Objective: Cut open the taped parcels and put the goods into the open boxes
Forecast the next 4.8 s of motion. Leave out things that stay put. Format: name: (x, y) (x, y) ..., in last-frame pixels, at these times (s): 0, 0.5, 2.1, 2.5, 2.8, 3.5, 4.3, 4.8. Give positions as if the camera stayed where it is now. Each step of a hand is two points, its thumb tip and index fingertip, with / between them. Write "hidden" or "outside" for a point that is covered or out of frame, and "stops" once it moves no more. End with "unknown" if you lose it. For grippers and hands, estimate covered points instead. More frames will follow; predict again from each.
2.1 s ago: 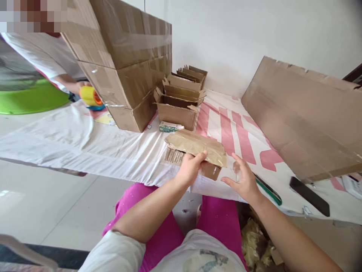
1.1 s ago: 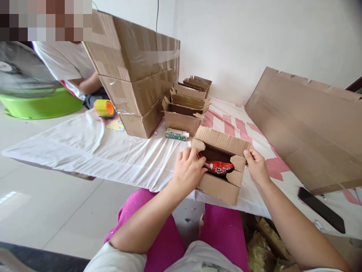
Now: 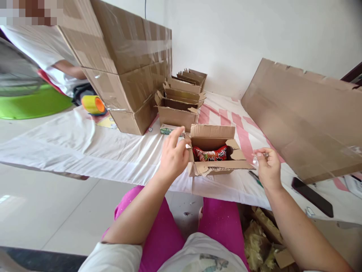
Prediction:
small brown cardboard box with tabbed flaps: (213, 153) (214, 153) (217, 152) (218, 155) (220, 163) (227, 176) (223, 161) (223, 161)
red snack packet: (211, 154) (212, 153) (214, 154) (217, 158) (218, 164) stops
left hand: (186, 149)/(192, 144) (200, 167)/(198, 153) (200, 168)/(198, 161) (201, 170)/(204, 166) (206, 182)/(205, 186) (223, 211)/(222, 205) (205, 182)/(206, 173) (208, 190)/(208, 172)
right hand: (257, 152)/(259, 151) (250, 157)/(256, 146) (253, 252)/(251, 249) (253, 204)/(250, 202) (241, 198)/(237, 178) (241, 190)/(248, 174) (238, 167)/(242, 157) (226, 166)/(222, 156)

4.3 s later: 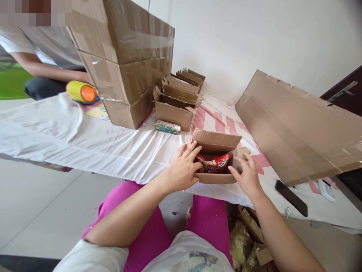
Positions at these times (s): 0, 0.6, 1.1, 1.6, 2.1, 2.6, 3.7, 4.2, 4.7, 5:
small brown cardboard box with tabbed flaps: (216, 160) (216, 161) (219, 156) (168, 133) (166, 131) stops
red snack packet: (215, 162) (212, 162) (221, 153) (224, 167) (217, 175) (214, 175) (238, 133) (227, 172) (206, 180) (180, 179)
left hand: (198, 179)/(200, 171) (201, 187)/(202, 170) (195, 164)/(199, 161) (141, 136)/(145, 132) (207, 177)/(213, 168) (204, 166)/(201, 156) (230, 134)/(222, 130) (229, 164)/(221, 160) (201, 182)/(197, 171) (170, 178)/(172, 166)
right hand: (230, 166)/(234, 158) (219, 166)/(215, 156) (240, 156)/(239, 152) (237, 171)/(237, 167) (223, 170)/(227, 164) (225, 172)/(231, 165) (247, 142)/(248, 137) (242, 171)/(239, 167) (222, 187)/(220, 183) (219, 186)/(219, 183)

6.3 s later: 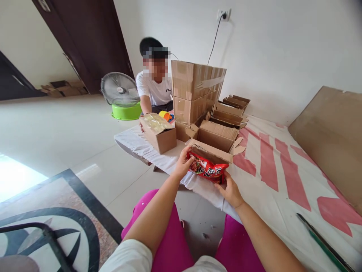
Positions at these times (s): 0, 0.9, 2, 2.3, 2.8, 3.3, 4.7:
left hand: (194, 156)/(191, 148) (206, 166)/(203, 164) (205, 163)/(190, 149) (204, 161)/(197, 157) unknown
right hand: (217, 182)/(222, 170) (223, 178)/(224, 175) (220, 180)/(223, 171) (223, 178)/(226, 171) (223, 178)/(227, 169) (222, 178)/(227, 168) (220, 179)/(227, 164)

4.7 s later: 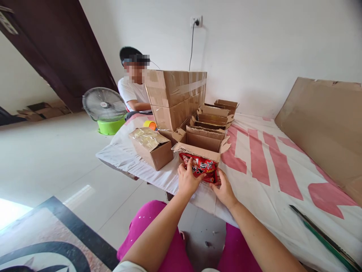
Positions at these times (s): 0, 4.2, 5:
small brown cardboard box with tabbed flaps: (201, 150) (211, 126) (215, 123)
red snack packet: (201, 168) (211, 140) (211, 140)
left hand: (203, 173)/(190, 158) (213, 144)/(202, 135) (143, 127)/(131, 124)
right hand: (210, 183)/(216, 166) (226, 129)/(226, 129) (245, 181)/(245, 171)

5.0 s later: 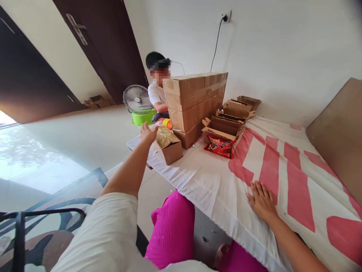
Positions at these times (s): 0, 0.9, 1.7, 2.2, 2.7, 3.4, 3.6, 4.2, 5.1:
parcel with yellowish tape: (169, 144) (233, 202) (249, 208) (256, 213) (257, 212) (256, 215) stops
green utility knife: hidden outside outside (315, 262) (271, 195) (243, 188) (287, 207) (318, 232) (276, 205)
right hand: (248, 194)/(251, 183) (234, 242)/(253, 218) (277, 221)/(273, 214) (309, 258)/(310, 250) (275, 201)/(271, 195) (246, 192)/(245, 193) (270, 209)/(268, 211) (318, 231)/(324, 242) (259, 204)/(254, 205)

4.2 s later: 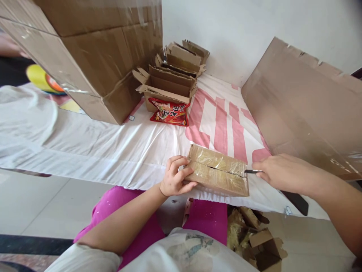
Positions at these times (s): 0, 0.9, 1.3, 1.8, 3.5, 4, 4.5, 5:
green utility knife: (260, 172) (237, 165) (255, 176) (255, 169) (249, 199) hidden hidden hidden
left hand: (197, 183)/(193, 171) (196, 183)/(192, 171) (196, 181)/(193, 171) (197, 181)/(193, 171) (194, 180)/(188, 163) (180, 162)/(182, 154) (181, 167)/(183, 164) (178, 171)/(182, 163)
right hand: (260, 171)/(262, 176) (221, 167)/(216, 169) (256, 175)/(254, 180) (254, 169)/(253, 172) (246, 174)/(244, 169) (229, 179)/(225, 169) stops

